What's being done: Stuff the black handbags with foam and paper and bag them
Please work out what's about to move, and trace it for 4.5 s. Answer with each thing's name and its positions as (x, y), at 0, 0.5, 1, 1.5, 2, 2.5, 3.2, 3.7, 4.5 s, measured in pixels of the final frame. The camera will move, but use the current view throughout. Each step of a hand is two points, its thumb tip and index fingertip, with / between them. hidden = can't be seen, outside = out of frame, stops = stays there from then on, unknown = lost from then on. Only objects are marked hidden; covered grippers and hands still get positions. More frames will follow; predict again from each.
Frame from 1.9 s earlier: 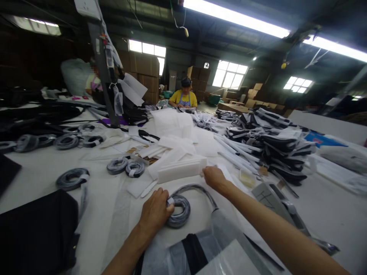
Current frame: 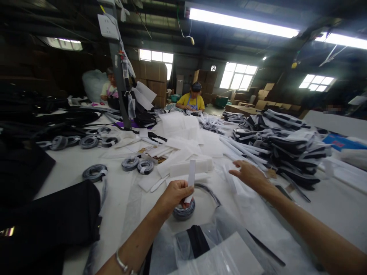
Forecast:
small white paper strip: (191, 180) (186, 193) (179, 197) (180, 198) (177, 189) (183, 191) (187, 207) (178, 191) (176, 182)
left hand: (197, 186)/(190, 193) (190, 197)/(184, 206) (182, 202)/(184, 213) (183, 202)/(192, 206) (174, 190)/(176, 191) (176, 194)/(176, 187) (173, 197)/(176, 192) (177, 195)/(180, 188) (182, 184)/(176, 191)
right hand: (226, 171)/(228, 165) (186, 188)/(190, 193) (177, 195)/(176, 194) (178, 195)/(180, 195) (181, 199)/(175, 199) (187, 193)/(180, 194) (191, 208)/(189, 212) (182, 195)/(179, 196) (182, 197)/(175, 195)

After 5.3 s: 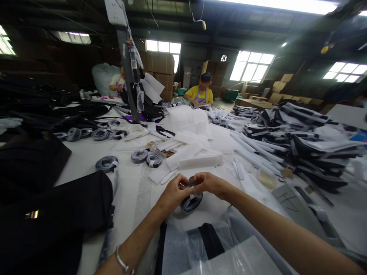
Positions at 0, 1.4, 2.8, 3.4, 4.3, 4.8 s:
left hand: (195, 189)/(189, 185) (182, 192)/(184, 189) (188, 189)/(183, 187) (186, 190)/(183, 190) (182, 191)/(182, 191) (182, 191)/(181, 191)
right hand: (192, 192)/(191, 185) (188, 190)/(185, 191) (309, 200)/(306, 201) (321, 233)/(326, 239) (184, 186)/(189, 180) (186, 190)/(189, 187)

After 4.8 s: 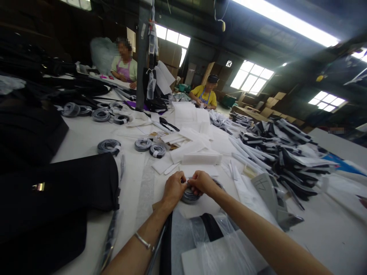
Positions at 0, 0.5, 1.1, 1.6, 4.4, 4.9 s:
black handbag wrapped in paper, foam and plastic: (212, 243) (212, 243) (212, 243) (205, 231) outside outside
coiled strap in plastic wrap: (191, 192) (188, 193) (186, 186) (187, 189) (343, 228) (343, 228)
black handbag with gold clasp: (63, 191) (63, 191) (63, 191) hidden hidden (159, 243)
left hand: (184, 183)/(185, 183) (185, 183)/(184, 181) (192, 186)/(188, 178) (193, 186)/(191, 184) unknown
right hand: (188, 182)/(192, 180) (187, 182)/(187, 181) outside (236, 248)/(227, 257) outside (240, 268)/(210, 235)

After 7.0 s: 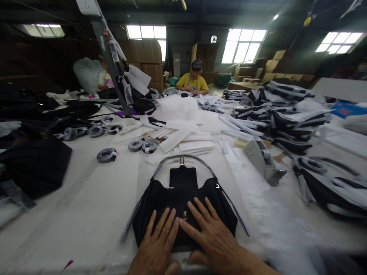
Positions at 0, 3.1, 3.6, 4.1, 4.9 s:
black handbag with gold clasp: (185, 212) (185, 175) (183, 216) (186, 212) (186, 213)
white paper sheet: (209, 122) (213, 110) (175, 184) (159, 218) (170, 202)
right hand: (194, 262)/(181, 221) (226, 104)/(225, 107) (207, 211)/(203, 223) (185, 273)/(168, 216) (186, 228)/(176, 209)

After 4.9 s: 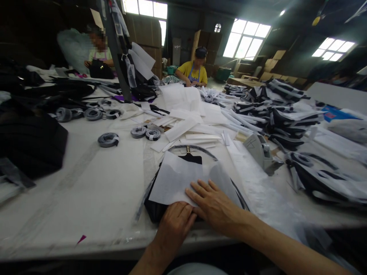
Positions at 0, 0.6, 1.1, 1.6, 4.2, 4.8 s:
white foam strip: (202, 137) (202, 137) (202, 137) (202, 137) (213, 123) (223, 147)
left hand: (193, 213)/(195, 212) (180, 216)/(185, 207) (192, 221)/(197, 200) (197, 219)/(193, 209) (200, 209)/(205, 196) (193, 195)/(198, 188)
right hand: (194, 209)/(185, 192) (191, 235)/(185, 196) (199, 236)/(194, 198) (199, 234)/(195, 205) (229, 124)/(224, 120) (190, 177)/(190, 175)

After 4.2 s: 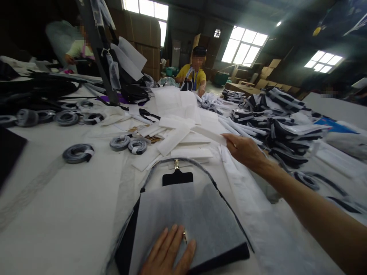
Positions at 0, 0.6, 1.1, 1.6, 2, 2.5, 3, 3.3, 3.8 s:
white paper sheet: (183, 222) (174, 220) (178, 221) (180, 219) (180, 221) (180, 222) (180, 226) (181, 230) (180, 237)
white foam strip: (209, 135) (221, 165) stops
left hand: (188, 266)/(196, 244) (177, 252)/(186, 235) (173, 214)/(178, 204) (176, 216)/(180, 198) (184, 218)/(174, 197) (186, 215)/(175, 200) (187, 220)/(175, 203) (164, 216)/(171, 209) (155, 216)/(162, 202)
right hand: (229, 141)/(222, 134) (176, 214)/(177, 210) (179, 209)/(177, 202) (174, 192)/(176, 193) (178, 193)/(184, 197) (182, 183)/(185, 170) (180, 191)/(179, 186) (184, 226)/(176, 226) (191, 261)/(181, 262)

